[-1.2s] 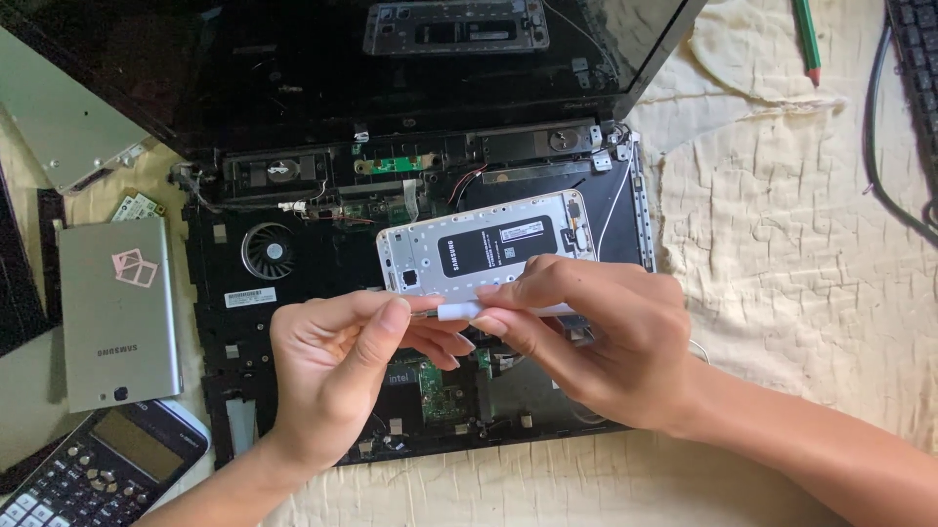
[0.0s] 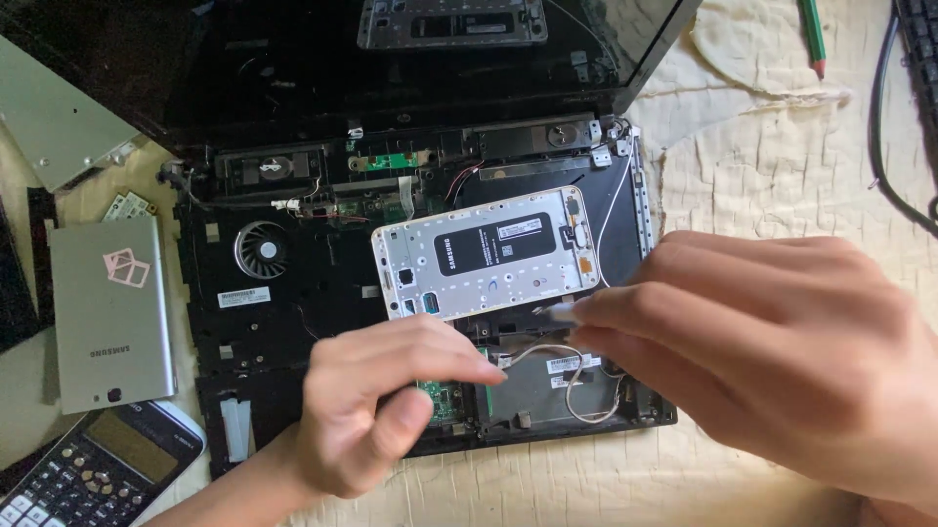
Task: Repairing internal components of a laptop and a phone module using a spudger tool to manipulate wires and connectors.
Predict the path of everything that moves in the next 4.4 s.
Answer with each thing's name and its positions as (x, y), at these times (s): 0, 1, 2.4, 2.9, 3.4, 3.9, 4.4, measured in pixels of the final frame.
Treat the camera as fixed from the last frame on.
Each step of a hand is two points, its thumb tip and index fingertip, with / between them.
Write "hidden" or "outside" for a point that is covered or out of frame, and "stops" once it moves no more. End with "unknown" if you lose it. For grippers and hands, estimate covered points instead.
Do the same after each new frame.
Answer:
white precision screwdriver: (569, 312) (621, 275) hidden hidden (680, 269) (642, 281) (633, 280)
left hand: (423, 389)/(491, 382) (482, 400)/(503, 388) (495, 379)/(503, 346) (507, 362)/(503, 279) (504, 354)/(507, 286) stops
right hand: (579, 334)/(590, 315) (620, 290)/(640, 286) unknown

